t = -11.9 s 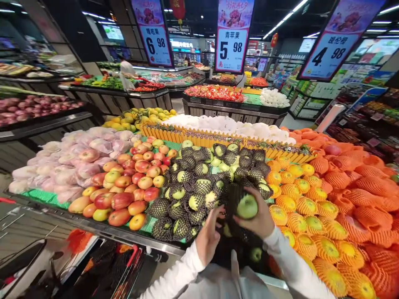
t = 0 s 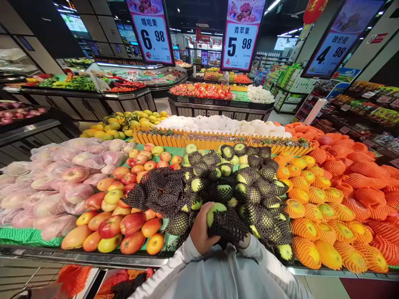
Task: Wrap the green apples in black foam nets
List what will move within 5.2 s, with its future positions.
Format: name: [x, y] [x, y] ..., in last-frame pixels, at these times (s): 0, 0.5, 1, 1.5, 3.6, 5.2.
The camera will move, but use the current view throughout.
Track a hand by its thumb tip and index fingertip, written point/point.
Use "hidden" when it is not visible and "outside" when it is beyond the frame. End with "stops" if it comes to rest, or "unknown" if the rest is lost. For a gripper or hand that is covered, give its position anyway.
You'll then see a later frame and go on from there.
green apple: [216, 215] [208, 215] [214, 233] [219, 187] hidden hidden
black foam net: [229, 226] [213, 236] [210, 222] [215, 185] hidden hidden
green apple: hidden hidden hidden hidden [222, 194] [229, 241]
left hand: [221, 230]/[213, 203] [209, 228]/[202, 203] [199, 232]/[212, 213] [205, 212]/[202, 193] [218, 199]/[214, 179] [212, 226]/[220, 214]
right hand: [222, 215]/[218, 210] [219, 222]/[221, 206] [216, 201]/[215, 202] [218, 198]/[218, 175] [232, 217]/[238, 185] [228, 262]/[223, 223]

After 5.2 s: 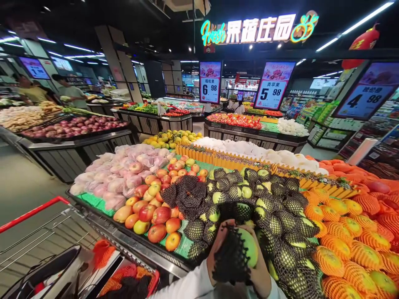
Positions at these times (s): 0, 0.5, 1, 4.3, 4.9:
green apple: [243, 248] [231, 241] [238, 243] hidden hidden
black foam net: [230, 258] [248, 251] [235, 235] hidden hidden
green apple: [213, 174] hidden hidden [228, 153] [213, 237]
left hand: [229, 228]/[237, 223] [216, 234]/[221, 224] [221, 229]/[223, 223] [230, 158]/[229, 150] [214, 246]/[215, 230]
right hand: [240, 263]/[239, 230] [266, 246]/[255, 252] [247, 229]/[243, 225] [242, 277]/[241, 267] [202, 250]/[214, 223]

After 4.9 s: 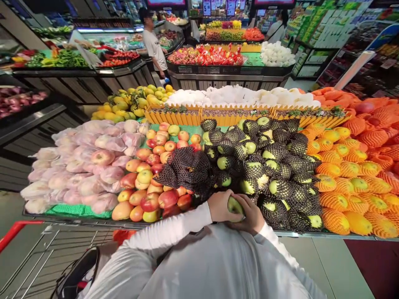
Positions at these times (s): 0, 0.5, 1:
black foam net: hidden [196, 182] [243, 214]
left hand: [241, 214]/[235, 198] [202, 187]/[202, 184] [237, 215]/[238, 213]
right hand: [229, 219]/[233, 193] [233, 214]/[239, 193] [253, 212]/[249, 208]

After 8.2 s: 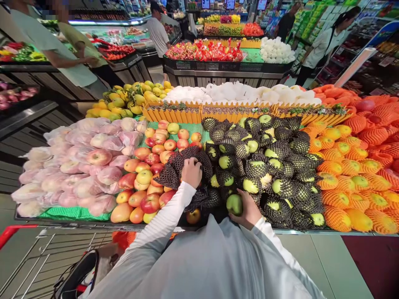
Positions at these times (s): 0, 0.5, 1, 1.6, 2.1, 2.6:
green apple: [234, 204] [247, 219] [246, 220] [235, 211] [244, 215] [246, 225]
black foam net: [195, 163] [245, 224] [243, 220] [235, 211] [244, 215] [246, 225]
left hand: [200, 168]/[201, 165] [240, 215]/[240, 214] [226, 201]/[237, 214] [229, 198]/[225, 202] [236, 200]/[233, 209] [244, 227]/[250, 212]
right hand: [233, 213]/[235, 191] [251, 203]/[238, 204] [253, 209]/[255, 213] [242, 201]/[244, 203] [257, 206]/[250, 204] [250, 206]/[249, 208]

